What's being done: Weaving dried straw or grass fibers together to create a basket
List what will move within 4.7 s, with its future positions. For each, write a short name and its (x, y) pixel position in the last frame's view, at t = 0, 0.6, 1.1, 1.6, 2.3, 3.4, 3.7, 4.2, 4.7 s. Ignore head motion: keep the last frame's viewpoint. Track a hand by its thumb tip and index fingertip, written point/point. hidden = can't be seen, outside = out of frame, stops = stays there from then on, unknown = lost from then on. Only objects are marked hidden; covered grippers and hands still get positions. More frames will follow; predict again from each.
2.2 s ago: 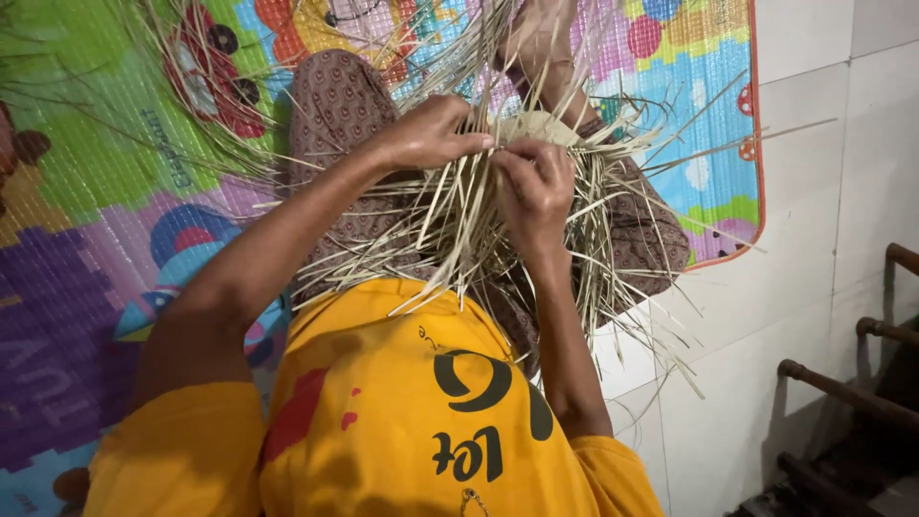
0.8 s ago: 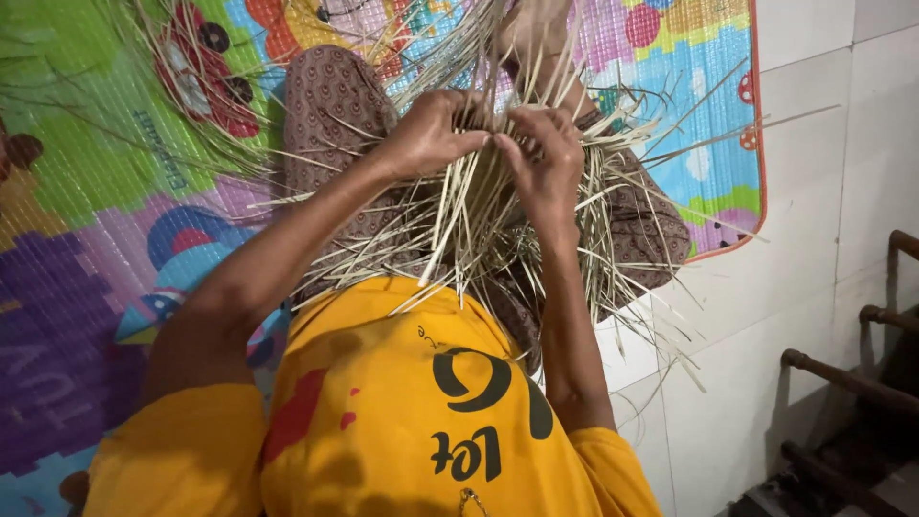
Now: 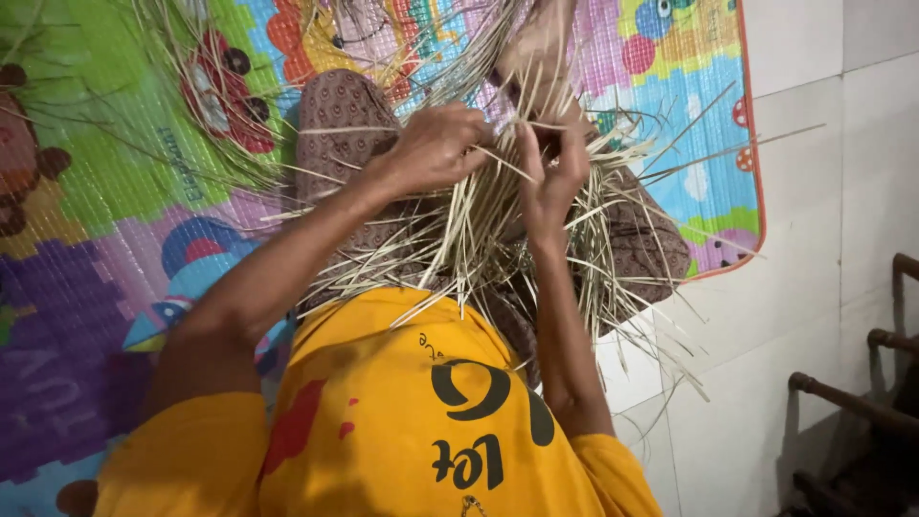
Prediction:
left hand: (482, 143)/(480, 143) (498, 125)/(454, 120) outside/(416, 20) (366, 54)/(420, 81) (484, 144)/(431, 148) (464, 131)/(443, 169) (468, 134)/(427, 164) (477, 132)/(458, 183) (464, 139)/(459, 170)
right hand: (523, 123)/(528, 130) (425, 188)/(437, 195) (461, 291)/(454, 272) (463, 246)/(457, 234) (509, 221)/(528, 214) (507, 219)/(503, 220) (521, 202)/(507, 200) (504, 195)/(507, 200) (495, 206)/(503, 205)

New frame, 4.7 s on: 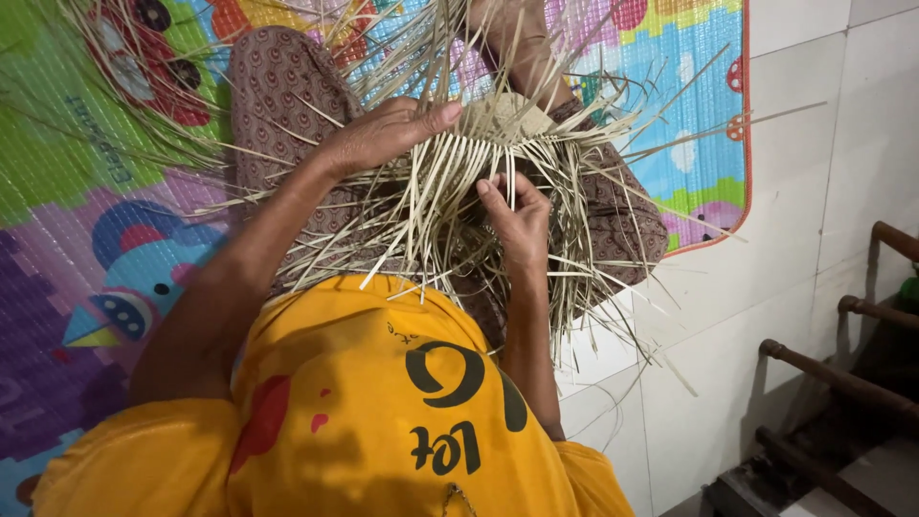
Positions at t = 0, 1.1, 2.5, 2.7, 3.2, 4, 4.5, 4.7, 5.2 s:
partly woven straw basket: (500, 164) (497, 165) (491, 159) (492, 159) (491, 157) (487, 154) (490, 145) (493, 141) (496, 152)
left hand: (440, 113)/(438, 145) (449, 114)/(423, 157) (443, 104)/(462, 131) (450, 98)/(460, 140) (446, 103)/(456, 138) (437, 95)/(447, 133) (442, 113)/(427, 135) (445, 115)/(428, 134) (449, 103)/(438, 116)
right hand: (476, 184)/(485, 183) (488, 163)/(494, 163) (463, 172)/(468, 171) (462, 167)/(464, 180) (443, 168)/(455, 170) (460, 149)/(465, 163) (415, 173)/(439, 164) (437, 172)/(452, 158) (487, 270)/(474, 274)

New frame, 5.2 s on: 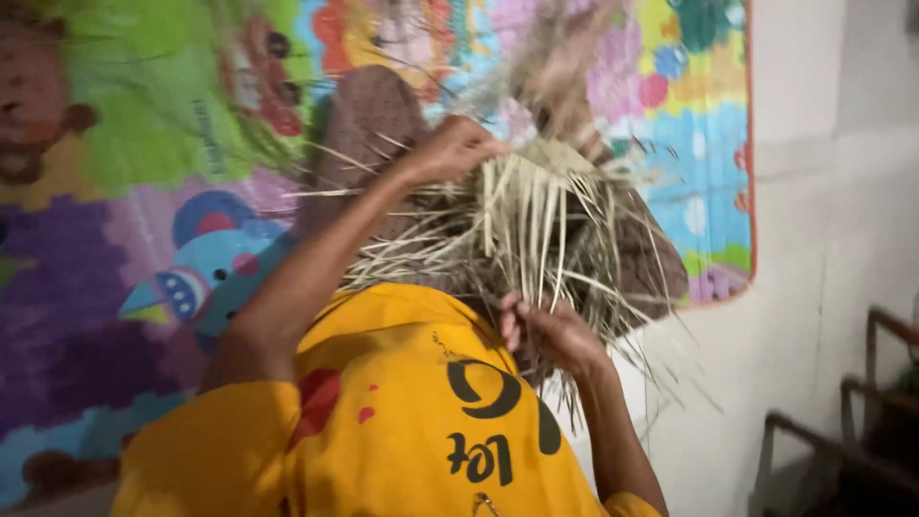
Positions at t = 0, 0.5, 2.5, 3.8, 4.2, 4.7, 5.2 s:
left hand: (499, 154)/(486, 164) (503, 140)/(458, 157) unknown
right hand: (518, 302)/(504, 306) (656, 357)/(664, 327) unknown

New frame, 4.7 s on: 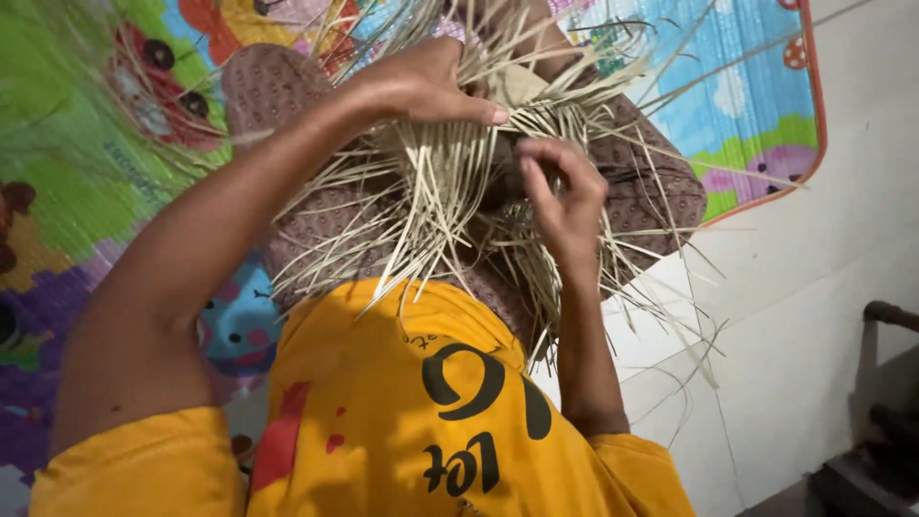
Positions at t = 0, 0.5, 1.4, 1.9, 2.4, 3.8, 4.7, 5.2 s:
partly woven straw basket: (495, 136) (507, 134) (507, 139) (510, 140) (509, 159) (502, 139) (467, 139) (471, 132)
left hand: (493, 120)/(463, 94) (486, 113)/(468, 75) (494, 116)/(497, 98) (513, 109)/(496, 102) unknown
right hand: (520, 168)/(520, 154) (515, 124)/(524, 122) (541, 41)/(549, 48) unknown

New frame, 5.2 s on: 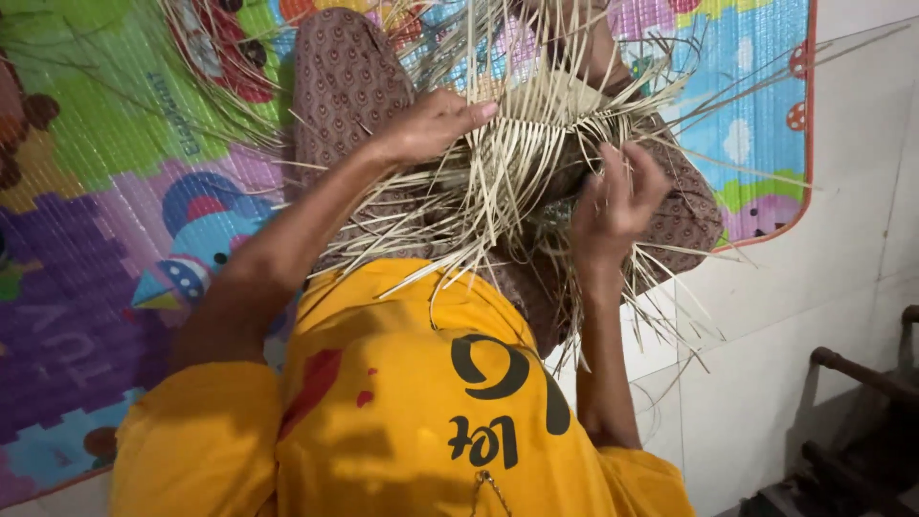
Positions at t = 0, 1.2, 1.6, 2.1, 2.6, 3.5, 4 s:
partly woven straw basket: (538, 141) (536, 146) (548, 135) (559, 146) (550, 153) stops
left hand: (488, 105)/(446, 130) (493, 78)/(486, 99) (507, 98)/(458, 126) (488, 132)/(460, 139) (436, 71)/(431, 74) outside/(463, 17) outside
right hand: (596, 164)/(601, 142) (508, 62)/(499, 51) (516, 182)/(485, 195) (471, 319)/(450, 277) (581, 367)/(549, 307) (497, 324)/(472, 272) (493, 315)/(470, 261)

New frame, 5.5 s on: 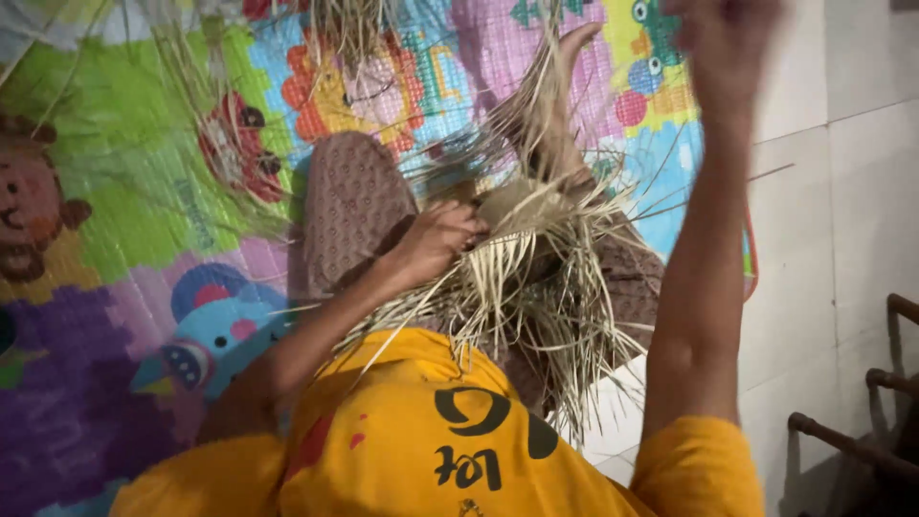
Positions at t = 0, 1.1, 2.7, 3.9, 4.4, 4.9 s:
single long straw strand: hidden (564, 42) (755, 388) (618, 273) (678, 271) hidden
left hand: (460, 239)/(478, 236) (136, 186)/(149, 185) (231, 61)/(229, 73) unknown
right hand: (683, 1)/(675, 1) (554, 116)/(550, 78) (857, 400)/(881, 388) (652, 321)/(645, 321) unknown

